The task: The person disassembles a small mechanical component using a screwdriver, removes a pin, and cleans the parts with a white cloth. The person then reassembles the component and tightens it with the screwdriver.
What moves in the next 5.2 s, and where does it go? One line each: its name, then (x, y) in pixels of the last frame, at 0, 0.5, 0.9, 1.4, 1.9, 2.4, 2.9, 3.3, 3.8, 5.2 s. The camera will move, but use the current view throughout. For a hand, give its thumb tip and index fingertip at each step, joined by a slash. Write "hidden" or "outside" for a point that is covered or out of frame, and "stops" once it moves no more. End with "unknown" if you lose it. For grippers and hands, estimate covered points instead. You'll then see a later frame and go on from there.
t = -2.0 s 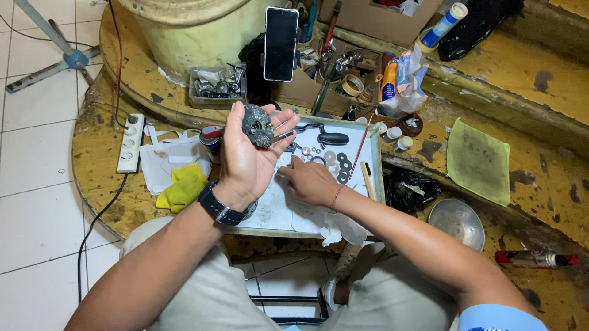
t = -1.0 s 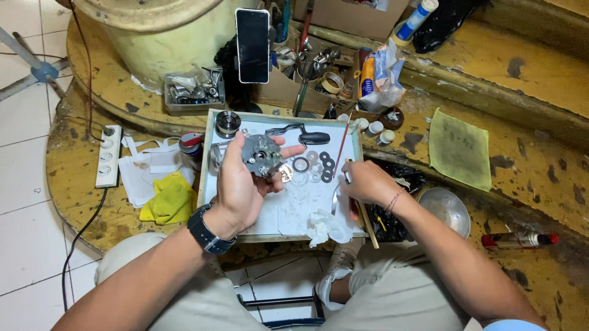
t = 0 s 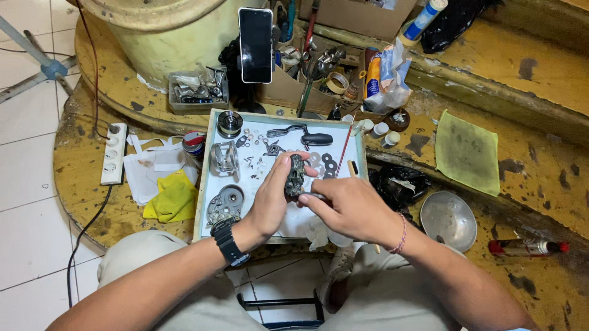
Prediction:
dark round reel side plate: (294, 177) (292, 177) (291, 177) (291, 175) (290, 175) (284, 169) (283, 168) (282, 166) (279, 165) (284, 165)
small metal gear shaft: (310, 195) (303, 206) (301, 209) (302, 208) (304, 207) (305, 194) (289, 179) (288, 178) (286, 180) (290, 183)
left hand: (286, 159)/(307, 156) (270, 152)/(307, 163) (277, 153)/(312, 163) (274, 153)/(310, 161) (274, 150)/(308, 158) (266, 145)/(307, 150) (278, 146)/(301, 148) (279, 143)/(302, 145) (275, 143)/(300, 143) (281, 136)/(307, 147)
right hand: (307, 194)/(321, 209) (292, 203)/(305, 214) (290, 205)/(300, 212) (293, 204)/(302, 212) (294, 204)/(303, 212) (301, 188)/(304, 203) (288, 188)/(298, 202) (290, 188)/(302, 204) (287, 188)/(299, 206) (294, 186)/(310, 201)

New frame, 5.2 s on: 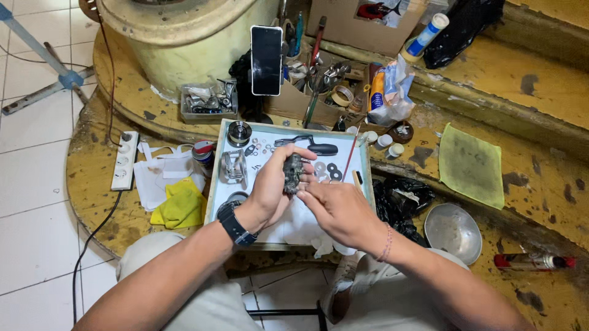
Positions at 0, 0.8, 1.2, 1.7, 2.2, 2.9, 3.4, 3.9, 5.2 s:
dark round reel side plate: (293, 173) (317, 196) (318, 219) (325, 203) (325, 212) (324, 202) (327, 200) (322, 193) (317, 190)
small metal gear shaft: (298, 190) hidden hidden hidden hidden (328, 202) (330, 200) (327, 195) (322, 192)
left hand: (291, 146)/(315, 156) (345, 217)/(331, 158) (349, 237)/(334, 192) (317, 193)/(335, 191) (319, 210)/(341, 203) (320, 198)/(335, 200) (320, 194)/(337, 198) (314, 189)/(333, 191) (308, 184)/(327, 187)
right hand: (302, 193)/(317, 208) (344, 180)/(338, 199) (347, 213)/(335, 220) (332, 206)/(327, 227) (328, 226)/(334, 235) (335, 210)/(332, 219) (338, 204)/(333, 215) (333, 197)/(329, 218) (328, 198)/(322, 216)

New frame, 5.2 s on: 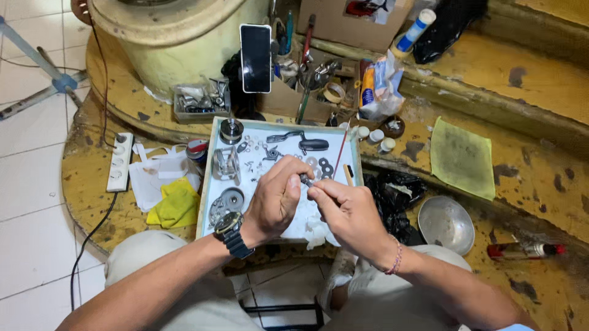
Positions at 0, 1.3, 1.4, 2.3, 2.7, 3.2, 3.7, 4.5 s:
dark round reel side plate: (303, 179) (303, 179) (303, 178) (287, 169) (282, 178) (283, 182) (287, 183) (294, 181)
small metal gear shaft: (308, 182) (309, 182) (308, 181) (313, 182) (335, 169) (338, 161) (335, 164) (333, 176)
left hand: (294, 174)/(314, 177) (294, 174)/(313, 177) (295, 174)/(314, 176) (274, 158)/(298, 161) (266, 145)/(305, 160) (263, 146)/(308, 164) (273, 164)/(307, 162) (283, 164)/(316, 169)
right hand: (315, 188)/(309, 206) (318, 186)/(313, 203) (317, 185)/(312, 204) (317, 190)/(308, 196) (341, 172)/(333, 184) (339, 169)/(330, 173) (330, 172)/(323, 175) (336, 172)/(319, 168)

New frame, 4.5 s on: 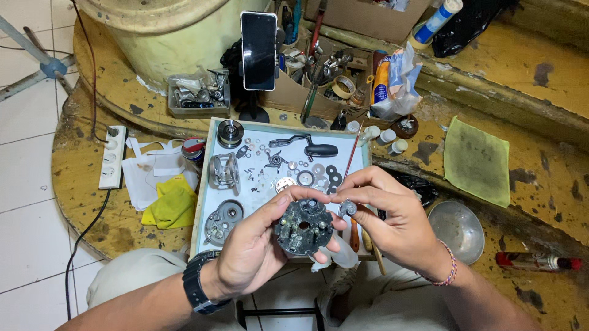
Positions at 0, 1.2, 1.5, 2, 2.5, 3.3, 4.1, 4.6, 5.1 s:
dark round reel side plate: (303, 227) (268, 183) (272, 202) (280, 233) (283, 227) (280, 234) (280, 234) (280, 234) hidden
small metal gear shaft: (348, 209) (344, 174) (324, 190) (313, 192) (322, 193) (325, 190) (329, 199) (332, 200) (334, 201)
crumpled white cloth: (337, 256) (337, 256) (337, 256) (337, 256) (337, 256) (335, 256) (316, 199) (334, 214) (314, 224)
left hand: (289, 198)/(329, 202) (258, 157)/(269, 156) (270, 179)/(274, 167) (281, 229)/(283, 209) (273, 216)/(275, 200) (325, 264)/(319, 240) (299, 193)/(307, 178) (318, 220)/(326, 213) (317, 214)/(317, 211)
right hand: (351, 204)/(332, 199) (344, 183)/(337, 178) (332, 196)/(324, 187) (322, 202)/(318, 196) (332, 200)/(328, 194) (330, 201)/(328, 194) (331, 205)/(333, 200) (327, 209)/(325, 210) (328, 216)/(329, 225)

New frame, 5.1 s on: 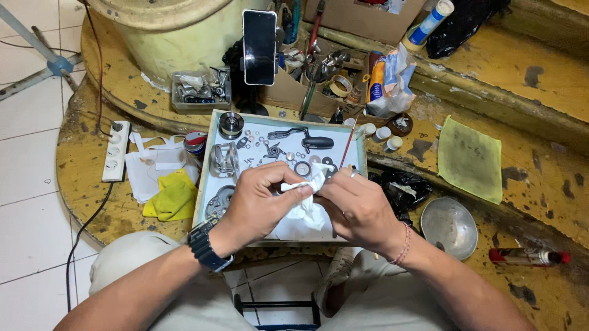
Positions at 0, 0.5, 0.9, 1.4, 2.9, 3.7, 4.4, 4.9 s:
small metal gear shaft: (327, 177) (312, 189) (317, 187) hidden (303, 183) (301, 167) stops
crumpled white cloth: (307, 195) (299, 182) (311, 189) (318, 193) (306, 224) stops
metal tweezers: (334, 232) (334, 232) (334, 232) (334, 232) (334, 216) (344, 147) (322, 161) (316, 157)
left hand: (310, 189)/(310, 185) (295, 169)/(300, 169) (307, 184)/(314, 167) (301, 201)/(312, 195) (314, 192)/(311, 177) (297, 177)/(301, 161) stops
right hand: (320, 192)/(322, 201) (316, 189)/(315, 194) (320, 194)/(325, 194) (321, 196)/(327, 198) (333, 202)/(338, 198) (341, 160)/(336, 139) (326, 184)/(327, 164) (319, 180)/(320, 165)

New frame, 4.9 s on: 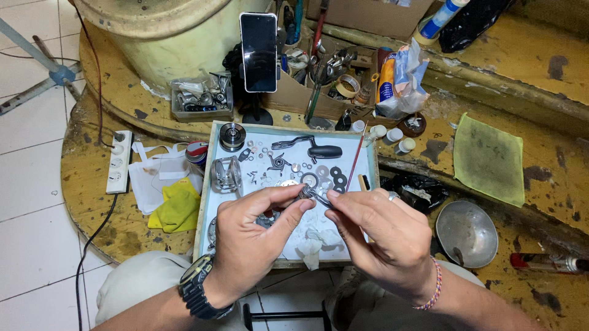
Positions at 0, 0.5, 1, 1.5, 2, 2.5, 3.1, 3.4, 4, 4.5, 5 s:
small metal gear shaft: (306, 192) (308, 193) (309, 197) (313, 202) (310, 207) (312, 208) (284, 198) (290, 207) (301, 225) (311, 240) (311, 240)
crumpled white cloth: (316, 246) (316, 246) (316, 246) (316, 246) (316, 246) (316, 246) (316, 246) (316, 246) (323, 252) (317, 207) (307, 221)
metal tweezers: (324, 200) (325, 203) (327, 207) (330, 211) (326, 213) (329, 208) (344, 191) (354, 186) (367, 192) (351, 188) (341, 183)
left hand: (307, 206)/(302, 190) (306, 205)/(303, 189) (306, 204)/(305, 192) (310, 211)/(309, 197) (311, 212)/(305, 204) (315, 216)/(308, 209) (300, 202)/(306, 179) (311, 223)/(316, 217) (319, 241)/(321, 240) (312, 191)/(317, 185) (313, 193)/(311, 192)
right hand: (328, 213)/(329, 198) (334, 216)/(334, 197) (336, 219)/(329, 200) (341, 218)/(325, 205) (337, 219)/(322, 206) (335, 210)/(323, 216) (342, 177)/(336, 185) (349, 173)/(343, 175) (360, 174)/(352, 176) (353, 187)/(344, 190) (344, 184)/(336, 189)

